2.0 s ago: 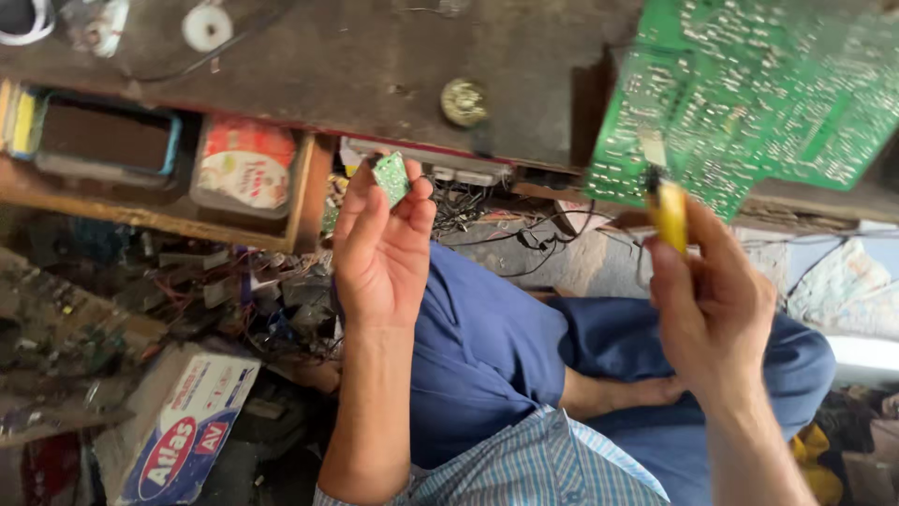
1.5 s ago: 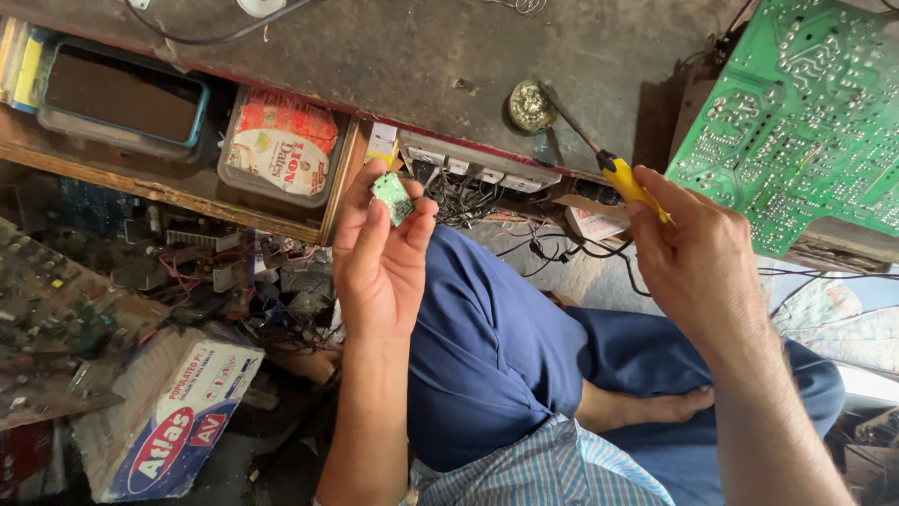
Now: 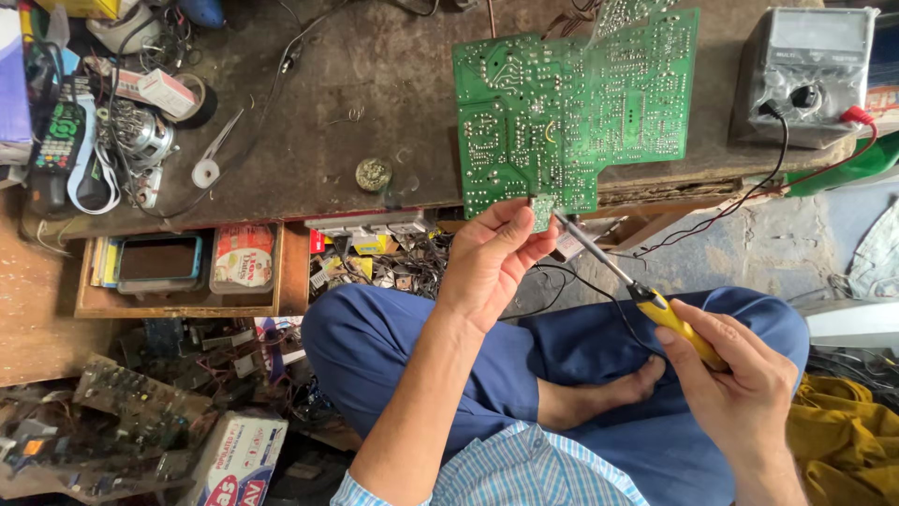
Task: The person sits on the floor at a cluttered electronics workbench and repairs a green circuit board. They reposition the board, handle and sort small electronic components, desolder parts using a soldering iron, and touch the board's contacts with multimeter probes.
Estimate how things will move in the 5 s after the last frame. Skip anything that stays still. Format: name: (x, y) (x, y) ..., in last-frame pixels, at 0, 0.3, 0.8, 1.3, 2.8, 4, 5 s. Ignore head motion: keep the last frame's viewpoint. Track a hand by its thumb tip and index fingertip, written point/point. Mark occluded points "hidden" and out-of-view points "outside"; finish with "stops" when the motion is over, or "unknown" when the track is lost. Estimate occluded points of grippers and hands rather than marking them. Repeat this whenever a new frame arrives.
small green circuit board: (541, 212) (546, 217) (556, 232) (559, 230) (632, 288) (562, 223) (564, 227)
yellow-handled soldering iron: (646, 298) (645, 297) (655, 296) (660, 294) (714, 239) (682, 305) (647, 302)
left hand: (522, 216)/(529, 208) (528, 219)/(537, 211) (535, 229)/(547, 225) (541, 231)/(554, 227) (643, 303)/(640, 270) (542, 218)/(562, 213) (545, 221)/(559, 218)
right hand: (668, 330)/(684, 303) (663, 326)/(680, 300) (676, 321)/(684, 293) (683, 318)/(691, 292) (663, 293)/(690, 264) (689, 340)/(712, 311) (672, 331)/(672, 303)

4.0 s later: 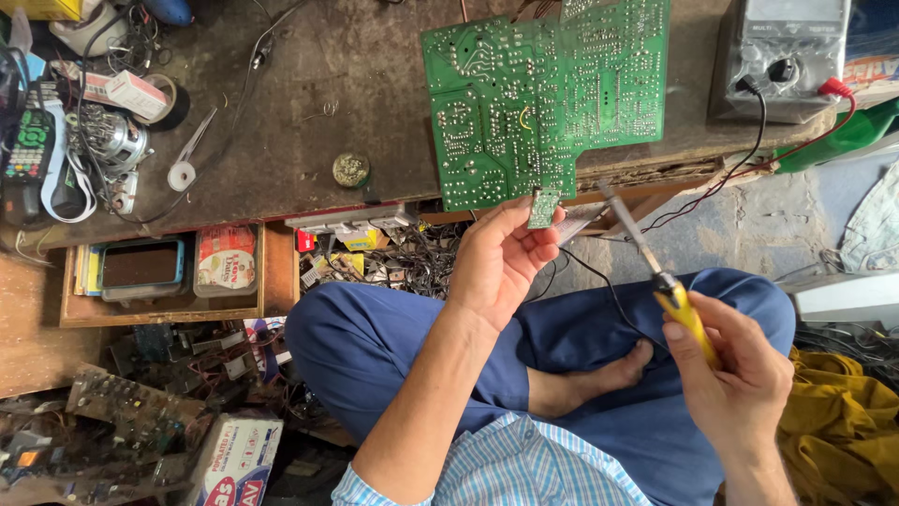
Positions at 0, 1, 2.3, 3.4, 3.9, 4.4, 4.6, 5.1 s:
yellow-handled soldering iron: (667, 288) (633, 286) (644, 285) (653, 281) stops
right hand: (675, 323)/(697, 293) (659, 315)/(658, 286) (660, 310)/(667, 279) (672, 307)/(686, 279) (672, 306)/(684, 278) (677, 314)/(692, 285) stops

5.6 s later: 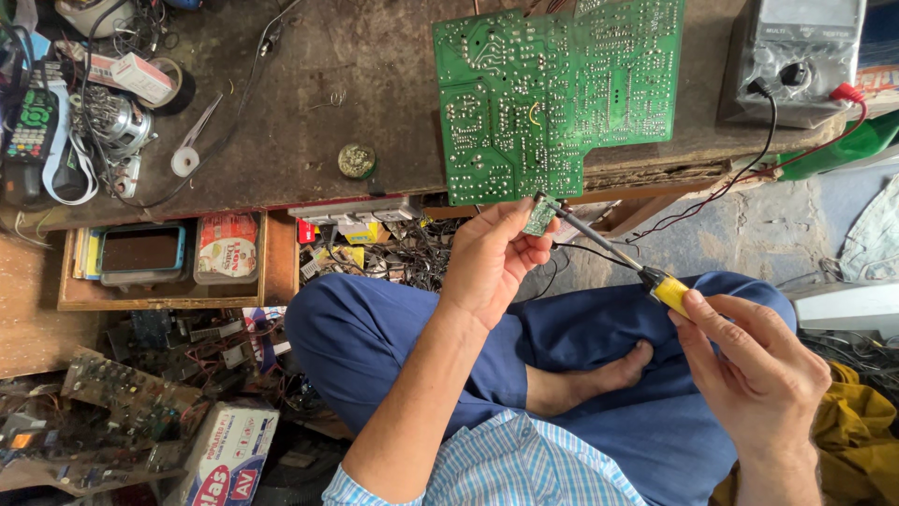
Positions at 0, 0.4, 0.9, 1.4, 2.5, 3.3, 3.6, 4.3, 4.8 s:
small green circuit board: (539, 215) (539, 219) (537, 221) (530, 225) (525, 216) (597, 264) (592, 271) (419, 208) (298, 163)
yellow-handled soldering iron: (656, 281) (653, 285) (653, 286) (644, 287) (628, 281) (678, 224) (698, 235) (616, 226) (682, 265)
small black electronic component: hidden hidden hidden hidden hidden (597, 254) (554, 231) (380, 165) (276, 125)
left hand: (523, 206)/(537, 210) (521, 213)/(541, 207) (521, 214)/(539, 213) (514, 214)/(529, 219) (502, 203)/(513, 208) (582, 259)/(576, 251) (546, 235)/(550, 232) (423, 186)/(431, 189) (266, 112)/(265, 116)
right hand: (681, 315)/(694, 288) (678, 317)/(690, 291) (679, 316)/(690, 290) (668, 315)/(676, 290) (655, 317)/(663, 285) (596, 274)/(632, 252) (609, 277)/(645, 257) (542, 285)/(575, 256) (642, 261)/(652, 253)

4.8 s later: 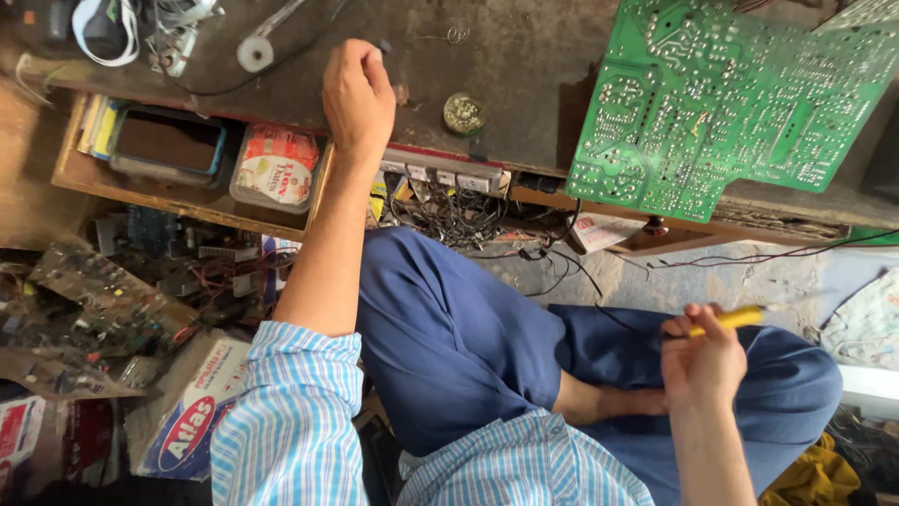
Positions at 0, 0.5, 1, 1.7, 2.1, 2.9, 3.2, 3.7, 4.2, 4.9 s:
small black electronic component: (382, 48) (372, 53) (384, 49) (726, 279) (723, 281) (689, 273) (687, 279) (680, 287) (682, 295) (816, 289)
left hand: (377, 29)/(374, 34) (362, 28)/(358, 32) (375, 36)/(378, 35) (716, 284)/(725, 269) (725, 279)/(736, 265) (692, 262)/(692, 253) (689, 268)/(682, 267) (683, 278)/(674, 283) (687, 288)/(677, 303) (666, 273)/(659, 296)
right hand: (704, 300)/(715, 295) (634, 190)/(632, 190) (678, 254)/(675, 249) (712, 293)/(727, 264) (702, 290)/(717, 267) (675, 282)/(686, 262) (664, 298)/(678, 267) (662, 293)/(674, 274) (658, 300)/(676, 281) (829, 293)/(808, 281)

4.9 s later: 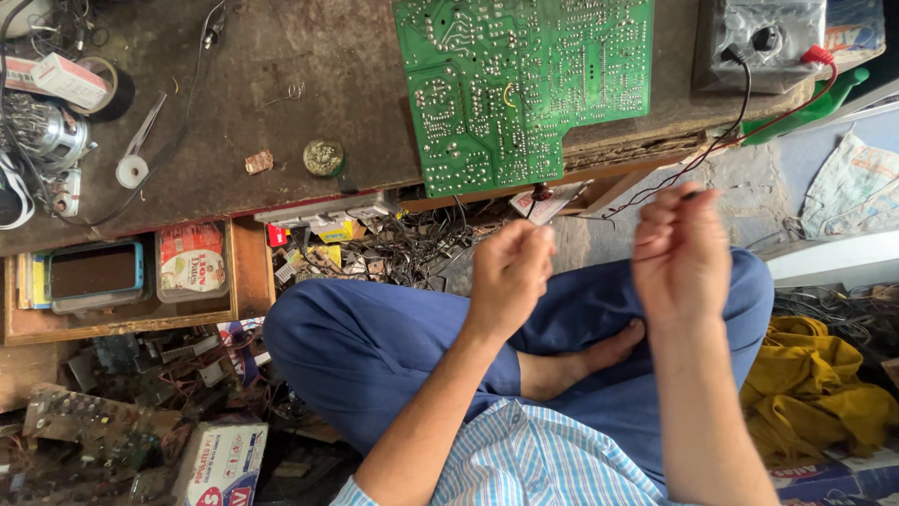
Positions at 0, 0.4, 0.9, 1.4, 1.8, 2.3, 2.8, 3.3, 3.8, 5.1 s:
small black electronic component: (691, 195) (446, 243) (428, 239) (565, 232) (593, 232) (605, 244) (593, 237) hidden hidden hidden
black multimeter probe with lead: (719, 141) (719, 141) (719, 141) (719, 141) (719, 141) (719, 141) (719, 141) (663, 206) (732, 237) (718, 247)
red multimeter probe with lead: (780, 119) (780, 119) (780, 119) (780, 119) (780, 119) (780, 119) (780, 119) (705, 181) (719, 264) (667, 274)
left hand: (552, 229)/(558, 252) (402, 288)/(409, 276) (407, 252)/(395, 235) (559, 248)/(560, 218) (589, 236)/(590, 227) (606, 239)/(611, 229) (590, 237)/(593, 232) (545, 275)/(551, 273) (520, 277)/(541, 253) (578, 276)/(585, 275)
right hand: (704, 195)/(681, 190) (466, 256)/(456, 237) (454, 219)/(444, 214) (584, 239)/(570, 238) (599, 240)/(591, 236) (611, 245)/(597, 255) (707, 147)/(840, 101) (623, 228)/(620, 223) (709, 248)/(689, 250) (702, 264)/(686, 263)

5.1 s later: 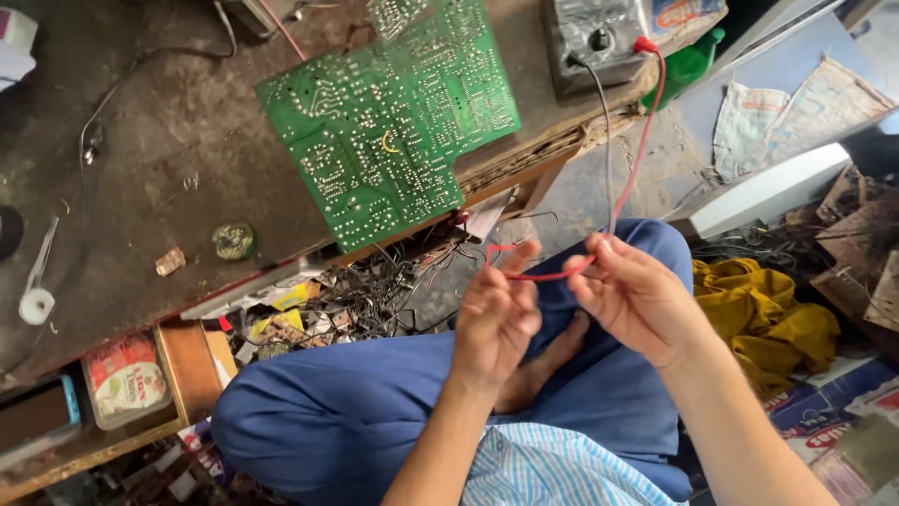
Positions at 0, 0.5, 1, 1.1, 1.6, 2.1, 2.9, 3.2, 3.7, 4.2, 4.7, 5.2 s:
small black electronic component: hidden hidden hidden hidden (522, 311) (534, 311) (505, 318) (537, 371) (513, 363) (480, 351) hidden hidden
black multimeter probe with lead: (610, 232) (211, 399) (594, 266) (601, 250) (585, 282) (637, 252) (578, 348) (578, 348) (506, 280) (335, 316) (486, 250) (500, 252)
red multimeter probe with lead: (569, 271) (490, 272) (555, 270) (567, 259) (565, 238) (565, 238) (599, 151) (585, 198) (490, 287) (484, 275) (573, 178) (543, 196)
left hand: (497, 291)/(504, 288) (358, 348)/(361, 330) (572, 369)/(575, 356) (569, 365)/(574, 356) (514, 307)/(516, 297) (524, 307)/(527, 300) (497, 320)/(497, 315) (521, 369)/(525, 367) (416, 346)/(427, 340) (466, 348)/(468, 346) (525, 346)/(530, 343) (473, 262)/(480, 257)
right hand: (610, 246)/(596, 249) (644, 217)/(629, 213) (564, 288)/(546, 265) (576, 273)/(559, 264) (670, 231)/(638, 234) (664, 232)/(640, 236) (573, 157)/(593, 108) (537, 226)/(536, 236) (657, 221)/(639, 234) (616, 252)/(611, 232) (481, 246)/(459, 234) (504, 263)/(500, 229)

